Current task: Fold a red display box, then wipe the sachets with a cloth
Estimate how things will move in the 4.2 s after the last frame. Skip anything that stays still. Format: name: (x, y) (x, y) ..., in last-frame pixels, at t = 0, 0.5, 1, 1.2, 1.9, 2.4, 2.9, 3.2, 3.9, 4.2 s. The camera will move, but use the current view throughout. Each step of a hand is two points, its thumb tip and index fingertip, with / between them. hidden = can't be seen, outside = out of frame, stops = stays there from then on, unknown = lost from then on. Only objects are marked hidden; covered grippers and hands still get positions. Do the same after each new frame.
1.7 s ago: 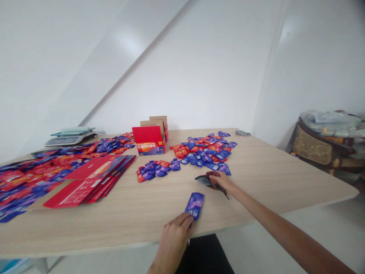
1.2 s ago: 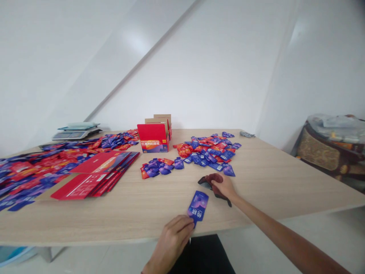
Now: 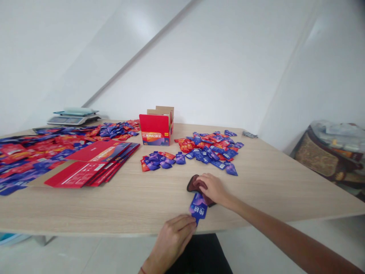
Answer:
brown cloth: (199, 188) (194, 201) (195, 197) (198, 191) (238, 182) (245, 191) stops
blue-purple sachet: (198, 207) (195, 216) (197, 212) (199, 208) (203, 204) (205, 196) (205, 192) (200, 171) (190, 162) (190, 162)
left hand: (194, 231)/(200, 227) (194, 231)/(200, 227) (195, 231)/(200, 227) (194, 231)/(200, 227) (196, 229)/(202, 228) (206, 201)/(200, 187) (203, 198)/(201, 188) (195, 178)/(204, 170) (187, 165)/(194, 159) (193, 156)/(196, 153)
right hand: (201, 188)/(197, 186) (196, 196)/(190, 193) (198, 196)/(192, 194) (202, 190)/(197, 188) (237, 179)/(234, 174) (247, 190)/(243, 184) stops

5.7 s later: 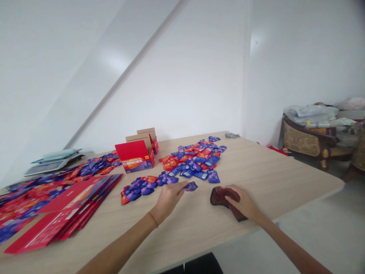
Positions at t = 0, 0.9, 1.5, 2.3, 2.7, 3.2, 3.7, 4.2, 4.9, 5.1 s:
brown cloth: (225, 199) (226, 200) (223, 200) (185, 226) (195, 202) (185, 220) (186, 219) (190, 204) (219, 192) (223, 197)
blue-purple sachet: (190, 186) (189, 222) (187, 222) (187, 242) (186, 223) (184, 237) (185, 235) (186, 225) (188, 222) (188, 221)
left hand: (183, 190)/(189, 186) (182, 252)/(192, 245) (181, 261)/(192, 251) (180, 260)/(192, 253) (180, 262)/(191, 251) (180, 260)/(192, 252) (180, 260)/(192, 250) (180, 261)/(191, 250) (179, 261)/(192, 250) (179, 256)/(190, 246)
right hand: (227, 197)/(223, 190) (228, 198)/(223, 192) (225, 198)/(221, 193) (189, 226)/(184, 228) (198, 201)/(194, 202) (189, 215)/(183, 215) (190, 217)/(186, 218) (193, 202)/(190, 201) (219, 188)/(217, 185) (225, 196)/(223, 192)

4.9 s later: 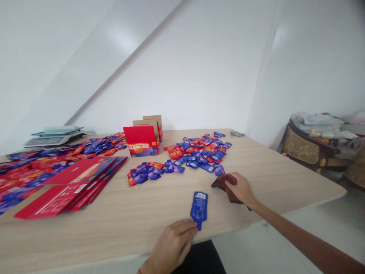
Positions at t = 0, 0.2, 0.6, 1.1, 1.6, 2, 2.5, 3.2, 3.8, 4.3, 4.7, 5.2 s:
brown cloth: (227, 185) (230, 190) (228, 190) (229, 190) (229, 190) (227, 193) (220, 190) (182, 203) (187, 190) (182, 204) (187, 187) (209, 178)
blue-purple sachet: (199, 208) (200, 207) (202, 205) (198, 198) (187, 203) (189, 201) (185, 204) (181, 216) (183, 207) (182, 216) (185, 205) (187, 204)
left hand: (190, 241)/(202, 233) (191, 237)/(201, 229) (203, 221)/(199, 206) (196, 209)/(195, 210) (179, 206)/(178, 213) (184, 215)/(187, 214) (185, 237)/(195, 233) (184, 237)/(191, 238) (186, 238)/(193, 236) (186, 237)/(192, 237) (185, 236)/(193, 234) (185, 237)/(194, 232)
right hand: (227, 181)/(225, 178) (233, 189)/(230, 186) (233, 189)/(230, 185) (232, 189)/(229, 185) (232, 189)/(229, 183) (228, 197)/(223, 187) (220, 188)/(218, 187) (186, 203)/(182, 205) (185, 188)/(182, 188) (184, 206)/(181, 207) (188, 189)/(184, 188) (207, 177)/(204, 175)

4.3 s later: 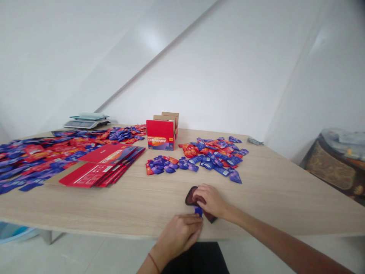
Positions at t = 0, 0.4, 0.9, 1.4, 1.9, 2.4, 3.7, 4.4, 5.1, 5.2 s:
brown cloth: (196, 199) (201, 184) (225, 180) (252, 196) stops
blue-purple sachet: (198, 210) (201, 201) (203, 200) (204, 196) (210, 194) (200, 163) (199, 167) stops
left hand: (201, 230)/(207, 232) (201, 230)/(208, 230) (201, 231)/(209, 228) (203, 202)/(199, 191) (208, 199)/(204, 187) (200, 169)/(203, 162) (237, 170)/(238, 165) (239, 162)/(237, 163) (238, 151)/(239, 152) (238, 152)/(238, 155)
right hand: (199, 202)/(195, 202) (202, 187)/(198, 185) (223, 178)/(221, 176) (254, 196)/(250, 194) stops

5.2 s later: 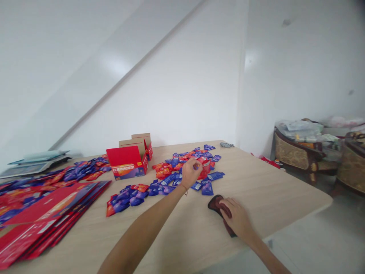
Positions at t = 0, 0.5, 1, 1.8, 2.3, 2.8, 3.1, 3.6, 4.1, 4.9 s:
brown cloth: (221, 209) (222, 211) (223, 211) (223, 211) (223, 209) (222, 212) (222, 211) (166, 233) (146, 266) (154, 242)
red sachet: (204, 169) (189, 241) (155, 251) (159, 249) (155, 254) (150, 256) (150, 254) (152, 254) (154, 237) (148, 266)
left hand: (200, 166)/(201, 169) (177, 223)/(177, 227) (149, 230)/(147, 241) (155, 228)/(150, 233) (144, 239)/(148, 237) outside outside outside stops
right hand: (224, 209)/(220, 206) (224, 210)/(222, 207) (224, 211)/(223, 207) (225, 212)/(223, 207) (224, 211)/(223, 207) (225, 218)/(221, 208) (223, 214)/(221, 208) (168, 231)/(165, 227) (147, 273)/outside (156, 244)/(149, 247)

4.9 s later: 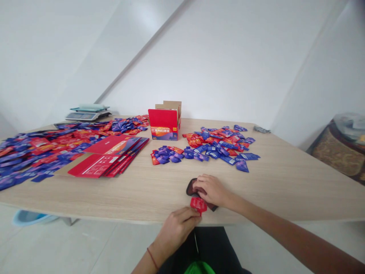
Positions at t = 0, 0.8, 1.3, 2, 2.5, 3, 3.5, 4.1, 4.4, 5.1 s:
brown cloth: (197, 190) (206, 175) (196, 199) (196, 193) (197, 186) (198, 182) (198, 181) (222, 177) (233, 184) (233, 185)
red sachet: (198, 204) (200, 197) (200, 212) (197, 205) (199, 201) (200, 199) (200, 199) (201, 197) stops
left hand: (200, 224)/(204, 223) (199, 224)/(203, 222) (199, 223)/(204, 223) (200, 224)/(205, 223) (199, 224)/(204, 222) (199, 224)/(204, 222) (198, 224)/(204, 222) (199, 224)/(205, 222) (195, 209)/(200, 208) (196, 207)/(193, 200)
right hand: (200, 192)/(194, 192) (206, 174)/(202, 171) (199, 201)/(193, 200) (199, 194)/(194, 195) (200, 187)/(195, 187) (201, 183)/(197, 183) (201, 183)/(197, 181) (221, 176)/(218, 173) (235, 185)/(230, 181) (235, 186)/(231, 183)

